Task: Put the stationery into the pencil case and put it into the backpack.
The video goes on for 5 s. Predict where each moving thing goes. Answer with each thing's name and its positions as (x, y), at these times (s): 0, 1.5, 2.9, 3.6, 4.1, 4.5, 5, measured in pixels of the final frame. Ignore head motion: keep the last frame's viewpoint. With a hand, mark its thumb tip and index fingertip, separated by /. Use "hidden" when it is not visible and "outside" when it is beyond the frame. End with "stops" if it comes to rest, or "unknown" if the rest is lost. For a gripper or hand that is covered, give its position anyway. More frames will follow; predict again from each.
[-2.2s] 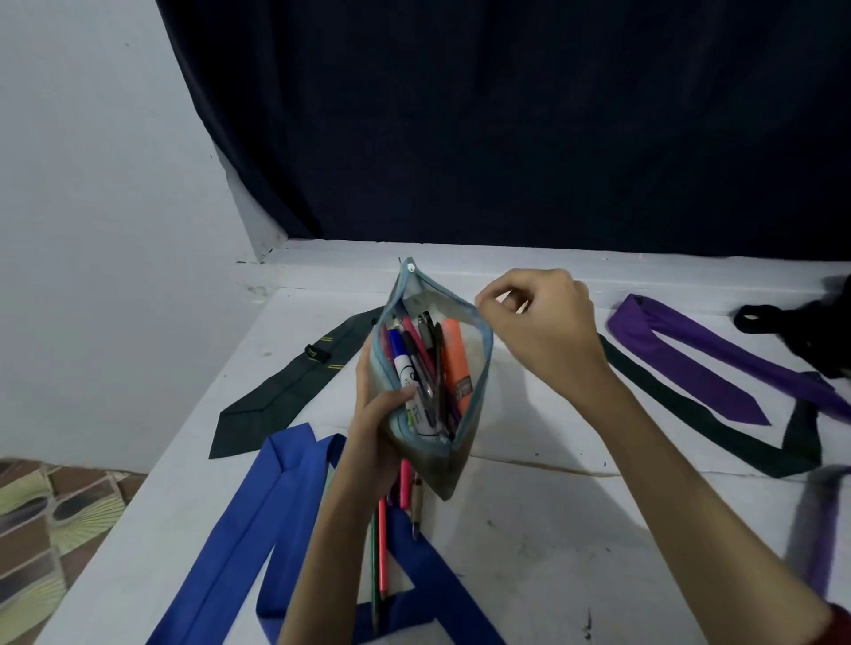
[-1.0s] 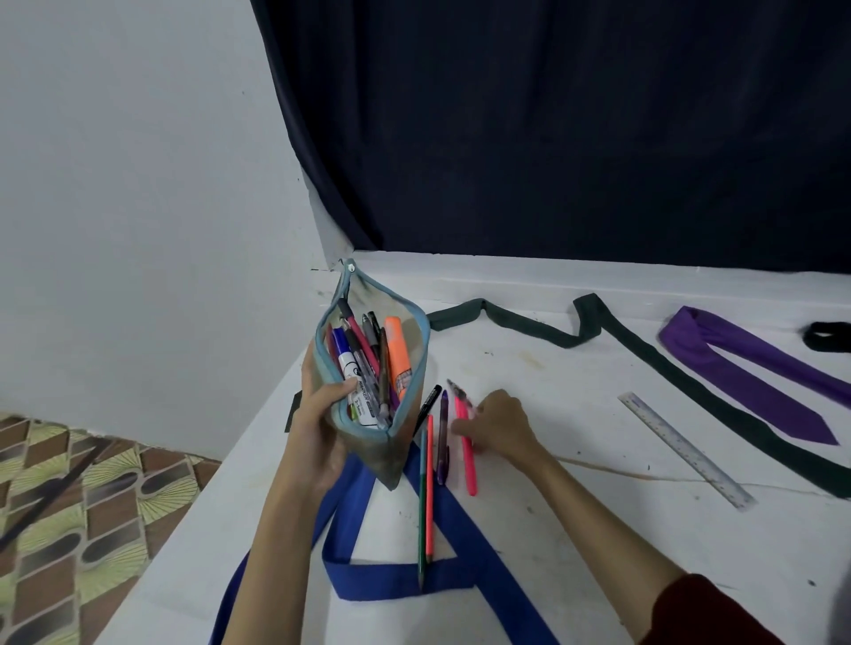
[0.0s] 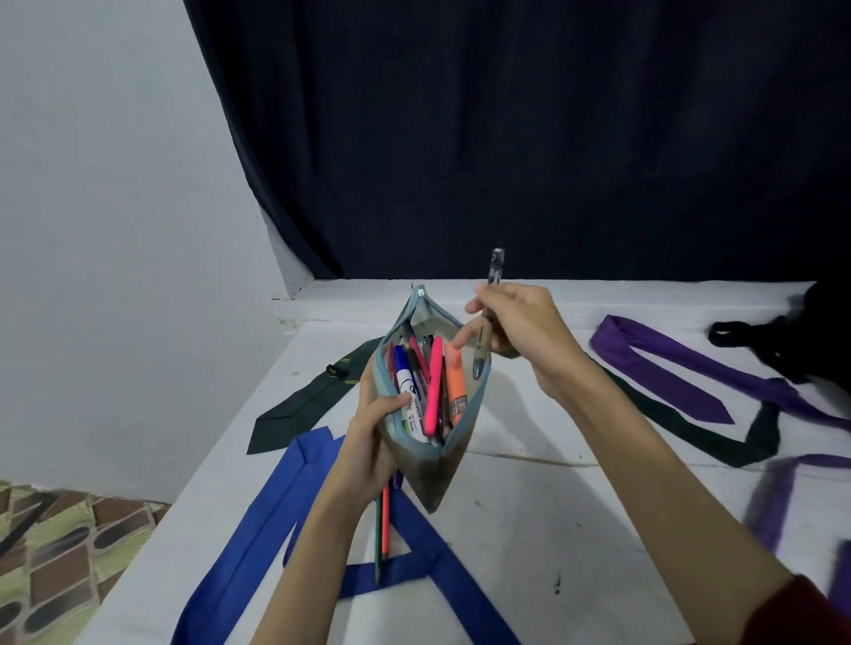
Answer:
mesh pencil case with light blue zipper: (431, 402) (277, 408) (314, 414) (323, 413) (318, 408) (274, 391) (293, 395)
neon orange pencil: (386, 516) (386, 516) (265, 346) (164, 374) stops
purple pen: hidden (373, 446) (292, 331) (260, 353) (163, 371) stops
green pencil with blue end: (378, 532) (378, 532) (378, 532) (378, 532) (378, 532) (376, 513) (394, 406)
left hand: (420, 405)/(409, 352) (249, 404)/(292, 383) (288, 416)/(315, 375) (304, 407)/(331, 366) (291, 407)/(328, 378) (248, 395)/(290, 364) (266, 395)/(298, 373)
right hand: (476, 288)/(468, 313) (390, 434)/(406, 448) (342, 344)/(340, 347) (338, 348)/(345, 344) (326, 338)/(327, 346) (355, 493)/(385, 479) (381, 406)/(396, 421)

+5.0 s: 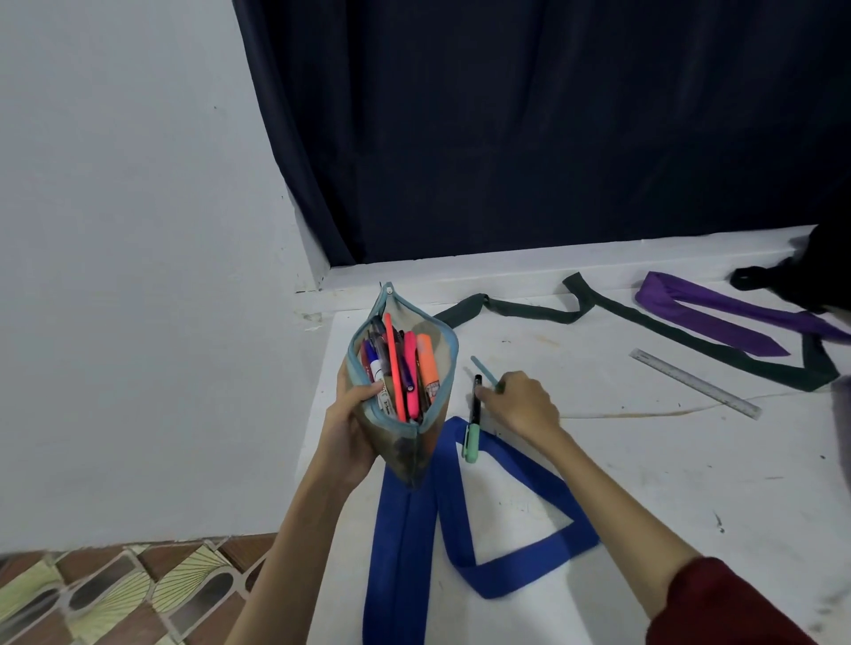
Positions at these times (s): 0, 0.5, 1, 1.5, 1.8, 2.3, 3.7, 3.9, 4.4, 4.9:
mesh pencil case with light blue zipper: (403, 386) (418, 386) (451, 394) (458, 397) (455, 395) (460, 400) (672, 402) (654, 397) (646, 391) (635, 389)
green pencil with blue end: (495, 383) (539, 313) (470, 308) (472, 317) (448, 351) (459, 358) (683, 368) stops
black marker with mint cap: (475, 419) (504, 304) (464, 358) (700, 398) stops
left hand: (387, 389)/(391, 363) (406, 389)/(403, 362) (445, 393)/(436, 352) (446, 390)/(444, 352) (449, 386)/(440, 347) (452, 386)/(440, 352) (671, 408)/(664, 375) (609, 390)/(621, 386) (570, 363)/(613, 365) (574, 354)/(598, 355)
right hand: (479, 386)/(496, 399) (502, 301)/(504, 309) (447, 332)/(466, 331) (460, 296)/(479, 306) (436, 332)/(455, 355) (445, 341)/(468, 359) (715, 308)/(726, 334) (701, 323)/(720, 336) (705, 377)/(724, 377) (740, 382)/(752, 379)

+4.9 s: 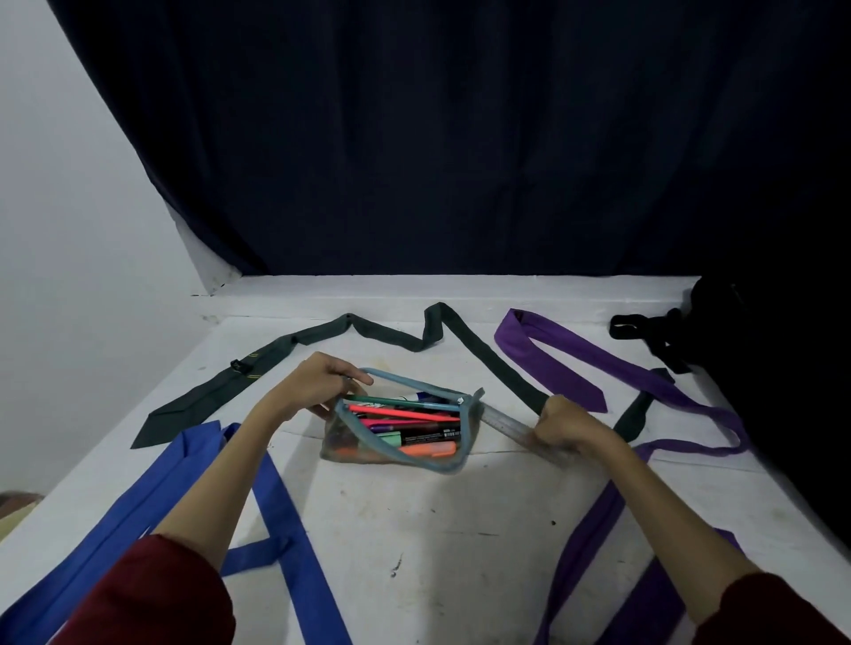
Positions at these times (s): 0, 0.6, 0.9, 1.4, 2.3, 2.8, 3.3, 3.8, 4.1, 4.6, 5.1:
mesh pencil case with light blue zipper: (403, 423) (398, 424) (409, 420) (490, 427) (483, 427) (487, 431) (494, 417) (500, 421) (504, 421) (504, 428) (506, 435)
clear ruler: (527, 435) (449, 368) (486, 353) (566, 360) (479, 410) hidden hidden hidden hidden hidden hidden
left hand: (343, 380)/(371, 385) (357, 386)/(374, 381) (333, 407)/(362, 427) (413, 387)/(428, 403) (411, 393)/(410, 394) (424, 406)/(425, 400) (404, 384)/(410, 382) (572, 378)/(577, 383) (560, 380)/(569, 390) (543, 391)/(537, 397) (526, 397)/(509, 402)
right hand: (535, 433)/(542, 431) (433, 390)/(456, 381) (478, 367)/(489, 367) (561, 386)/(576, 393) (505, 403)/(495, 397) (562, 416)/(561, 409) (575, 401)/(580, 378) (574, 407)/(582, 395) (573, 408)/(583, 397) (577, 411)/(584, 401) (557, 409)/(561, 406)

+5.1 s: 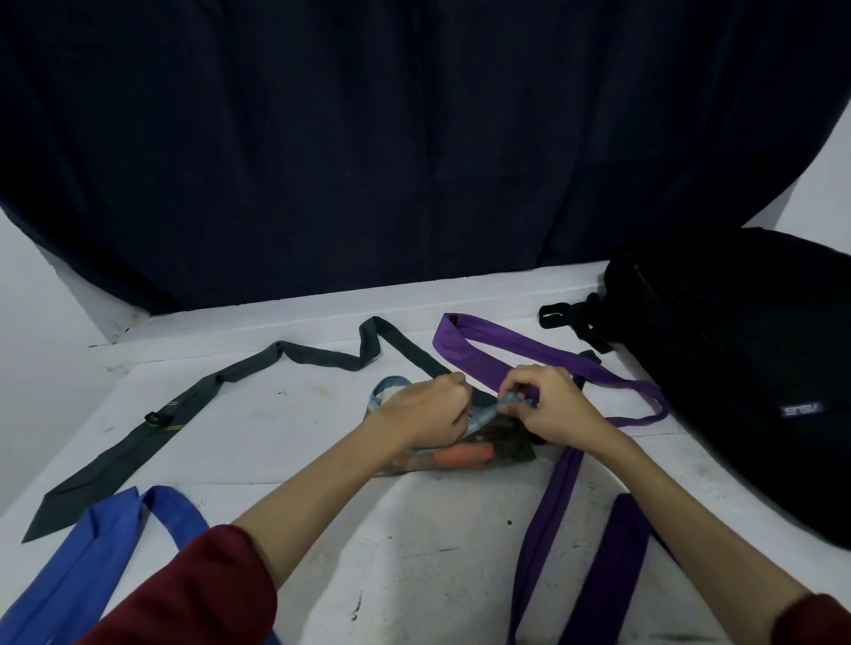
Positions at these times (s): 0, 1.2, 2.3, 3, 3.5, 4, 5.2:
left hand: (467, 403)/(451, 410) (403, 400)/(403, 413) (431, 412)/(444, 410) (437, 414)/(452, 414) (444, 416)/(441, 418) (414, 412)/(424, 420) (458, 475)/(454, 404)
right hand: (497, 409)/(500, 406) (493, 407)/(510, 412) (513, 401)/(520, 407) (498, 411)/(495, 413) (498, 408)/(496, 409) (502, 406)/(499, 410) (487, 395)/(486, 400)

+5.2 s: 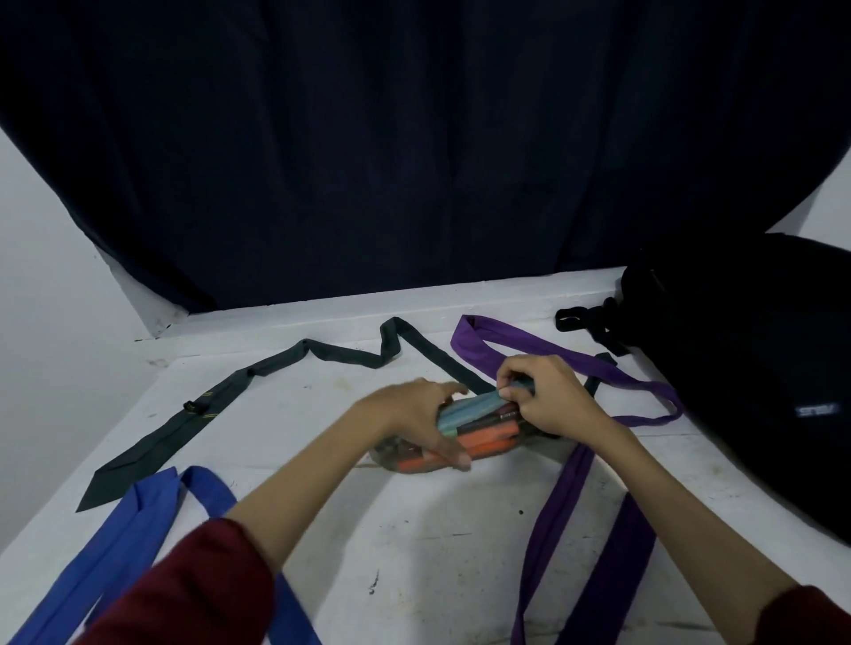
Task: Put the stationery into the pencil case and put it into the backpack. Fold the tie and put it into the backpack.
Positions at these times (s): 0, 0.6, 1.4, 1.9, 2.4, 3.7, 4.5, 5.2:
mesh pencil case with light blue zipper: (455, 432) (516, 376) (763, 334) (754, 283) (758, 286) (830, 277) hidden hidden
purple tie: (580, 459) (580, 459) (580, 459) (580, 459) (580, 459) (580, 459) (538, 444) (528, 341)
black backpack: (762, 372) (762, 372) outside outside outside outside (793, 365) (793, 365)
left hand: (472, 461)/(470, 397) (536, 362)/(534, 373) (747, 305)/(733, 329) (716, 251)/(723, 274) (725, 268)/(695, 269) (757, 293)/(758, 290) (587, 436)/(575, 432) (515, 249)/(568, 291)
right hand: (502, 388)/(500, 392) (547, 326)/(545, 343) (814, 268)/(831, 270) (823, 294)/(815, 277) (826, 283)/(821, 265) (849, 273)/(827, 252) (630, 418)/(609, 395) (602, 230)/(583, 219)

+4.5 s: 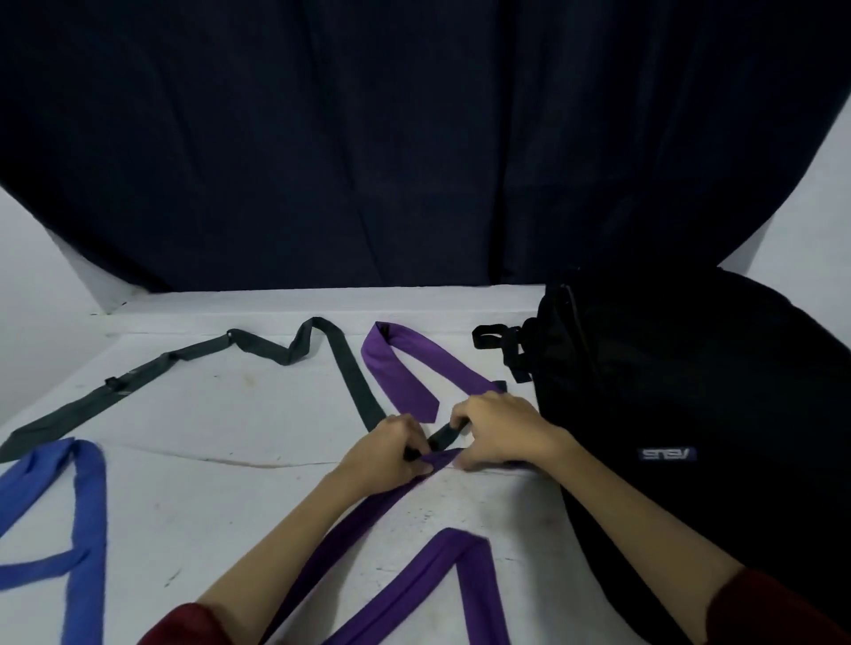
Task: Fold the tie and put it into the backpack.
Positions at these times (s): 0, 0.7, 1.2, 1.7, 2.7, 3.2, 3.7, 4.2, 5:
purple tie: (439, 460) (399, 359) (399, 305) (415, 291) (350, 171) (376, 210) (383, 267) (362, 283) (384, 221)
left hand: (429, 466)/(423, 460) (316, 275)/(382, 321) (313, 172)/(331, 184) (308, 210)/(272, 175) outside (287, 232)/(295, 227) (265, 202)/(312, 217) (299, 135)/(319, 135) (248, 74)/(285, 91)
right hand: (455, 457)/(451, 429) (361, 269)/(322, 257) (302, 251)/(289, 240) (315, 146)/(313, 134) outside/(252, 41) (283, 42)/(281, 42) (278, 43)/(277, 52) (276, 75)/(298, 110) (312, 99)/(315, 99)

